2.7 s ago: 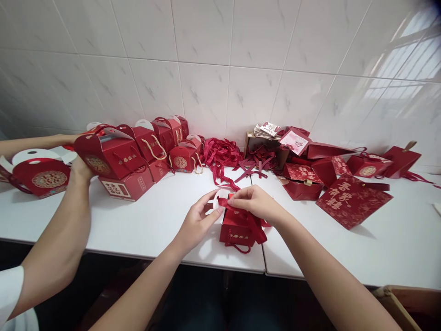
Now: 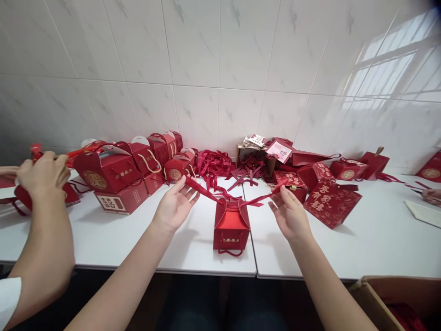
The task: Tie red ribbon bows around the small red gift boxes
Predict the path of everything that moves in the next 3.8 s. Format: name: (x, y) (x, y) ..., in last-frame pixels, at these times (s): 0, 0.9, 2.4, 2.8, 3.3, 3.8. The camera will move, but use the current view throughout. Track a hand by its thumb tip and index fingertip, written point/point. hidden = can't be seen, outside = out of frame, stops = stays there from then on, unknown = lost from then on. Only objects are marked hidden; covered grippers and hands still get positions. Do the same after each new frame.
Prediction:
red satin ribbon: (232, 200) (237, 202) (228, 213) (233, 213) stops
left hand: (187, 178)/(188, 178) (222, 139)/(224, 145) (178, 209)/(180, 206) (223, 211)/(215, 212) (210, 224)/(205, 231) (225, 223)/(233, 226)
right hand: (283, 187)/(280, 190) (272, 146)/(273, 144) unknown

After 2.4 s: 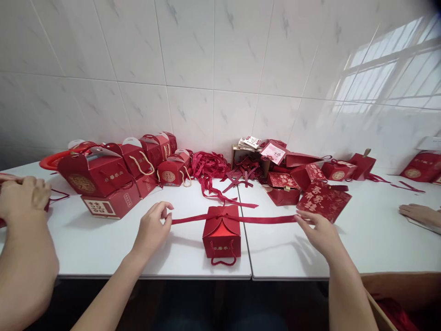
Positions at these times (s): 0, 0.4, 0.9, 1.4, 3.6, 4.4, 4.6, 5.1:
small red gift box with rounded flaps: (222, 234) (227, 234) (227, 234) (227, 239) (330, 177) stops
red satin ribbon: (223, 216) (228, 216) (226, 221) (228, 220) (333, 165) stops
small red gift box with rounded flaps: (21, 202) (21, 202) (21, 202) (21, 202) (162, 181) (210, 220) (220, 237) (221, 235)
red satin ribbon: (222, 196) (222, 196) (222, 196) (222, 196) (222, 196) (222, 196) (227, 199) (278, 171)
left hand: (172, 213)/(173, 210) (218, 214)/(210, 215) (205, 227)/(200, 235) (220, 226)/(229, 229) (174, 179)/(156, 170) (209, 229)/(211, 204) (213, 252)/(220, 220) (215, 254)/(222, 219)

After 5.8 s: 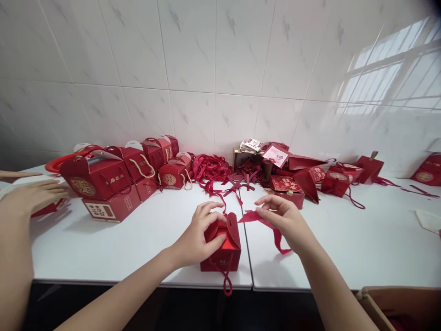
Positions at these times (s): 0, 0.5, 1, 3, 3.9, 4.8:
small red gift box with rounded flaps: (222, 245) (220, 245) (220, 245) (214, 248) (214, 255) (212, 255)
red satin ribbon: (265, 222) (247, 220) (245, 219) (266, 224) (253, 231) (207, 225)
left hand: (222, 234)/(227, 227) (223, 227)/(227, 226) (225, 229)/(229, 227) (193, 220)/(196, 215) (195, 218)/(199, 214) (175, 228)/(176, 231)
right hand: (255, 208)/(255, 206) (247, 213)/(247, 212) (248, 213)/(248, 212) (329, 197)/(334, 185) (210, 224)/(201, 228) (235, 223)/(234, 220)

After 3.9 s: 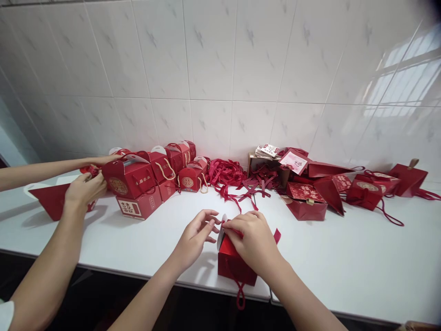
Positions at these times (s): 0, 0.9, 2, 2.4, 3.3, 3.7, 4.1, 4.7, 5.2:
small red gift box with rounded flaps: (236, 257) (248, 263) stops
red satin ribbon: (276, 237) (228, 228) (239, 227) (239, 226) (248, 231) (249, 231) (249, 233) (249, 234) (253, 201)
left hand: (215, 220)/(218, 216) (195, 229)/(196, 231) (204, 226)/(208, 220) (190, 212)/(192, 208) (222, 182)/(219, 190) (213, 183)/(216, 185) (207, 170)/(211, 170) (253, 166)/(244, 166) (260, 198)/(250, 184)
right hand: (229, 227)/(221, 231) (255, 228)/(254, 225) (280, 239)/(282, 242) (289, 231)/(293, 228) (305, 189)/(306, 184) (315, 195)/(316, 196) (320, 192)/(325, 192) (287, 169)/(289, 167) (268, 189)/(258, 192)

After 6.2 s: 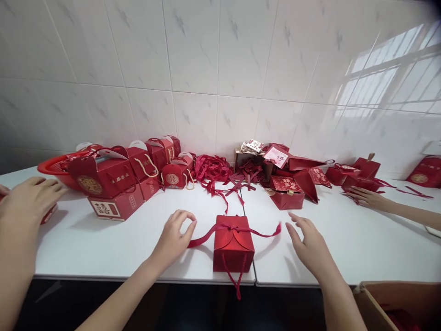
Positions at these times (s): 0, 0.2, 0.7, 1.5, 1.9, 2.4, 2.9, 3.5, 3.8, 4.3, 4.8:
small red gift box with rounded flaps: (233, 244) (234, 244) (237, 245) (242, 253) (237, 245) (236, 254) (237, 262) (247, 258) (337, 211) (377, 198) (377, 198)
red satin ribbon: (232, 228) (234, 228) (238, 229) (237, 221) (237, 227) (235, 236) (235, 244) (243, 241) (339, 197) (383, 188) (383, 188)
red satin ribbon: hidden hidden hidden hidden hidden (220, 195) (220, 195) (220, 195) (220, 197) (250, 231) (270, 252)
left hand: (196, 226)/(196, 228) (222, 226)/(214, 225) (210, 242)/(205, 251) (225, 226)/(236, 229) (230, 232)/(243, 233) (219, 231)/(218, 237) (218, 240)/(209, 242) (223, 218)/(230, 207) (229, 220)/(235, 220) outside/(183, 277) (11, 203)/(59, 168)
right hand: (285, 225)/(282, 217) (258, 222)/(251, 212) (260, 232)/(266, 240) (235, 223)/(233, 229) (243, 237)/(247, 239) (255, 237)/(257, 239) (266, 251)/(265, 238) (259, 284)/(253, 234) (311, 235)/(330, 226) (251, 227)/(248, 223) (281, 233)/(280, 224)

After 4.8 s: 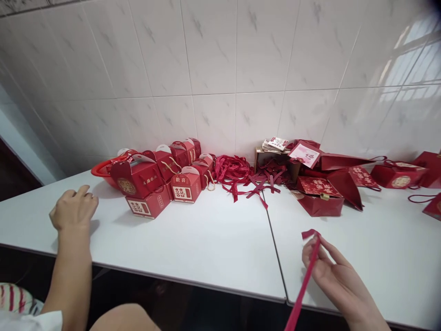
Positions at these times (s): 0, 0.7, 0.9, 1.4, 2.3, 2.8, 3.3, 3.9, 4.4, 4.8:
red gift box with cream label: (185, 186) (202, 193) (233, 235) (257, 264) (259, 257) (255, 258) (255, 259) (261, 262) (252, 260) (250, 262)
red satin ribbon: (308, 271) (366, 277) (354, 279) (312, 325) (335, 280) (325, 274) (325, 277) (296, 240) (292, 270) (288, 290)
left hand: (71, 201)/(104, 171) (203, 198)/(204, 189) (218, 239)/(233, 224) (268, 282)/(279, 270) (261, 238)/(265, 237) (264, 237)/(270, 232) (267, 236)/(271, 234) (261, 207)/(268, 203) (232, 236)/(229, 227) (225, 233)/(226, 230)
right hand: (316, 244)/(314, 233) (348, 262)/(338, 257) (329, 256)/(314, 251) outside (288, 229)/(293, 244) (280, 229)/(286, 242) (277, 228)/(285, 242) (285, 211)/(277, 220) unknown

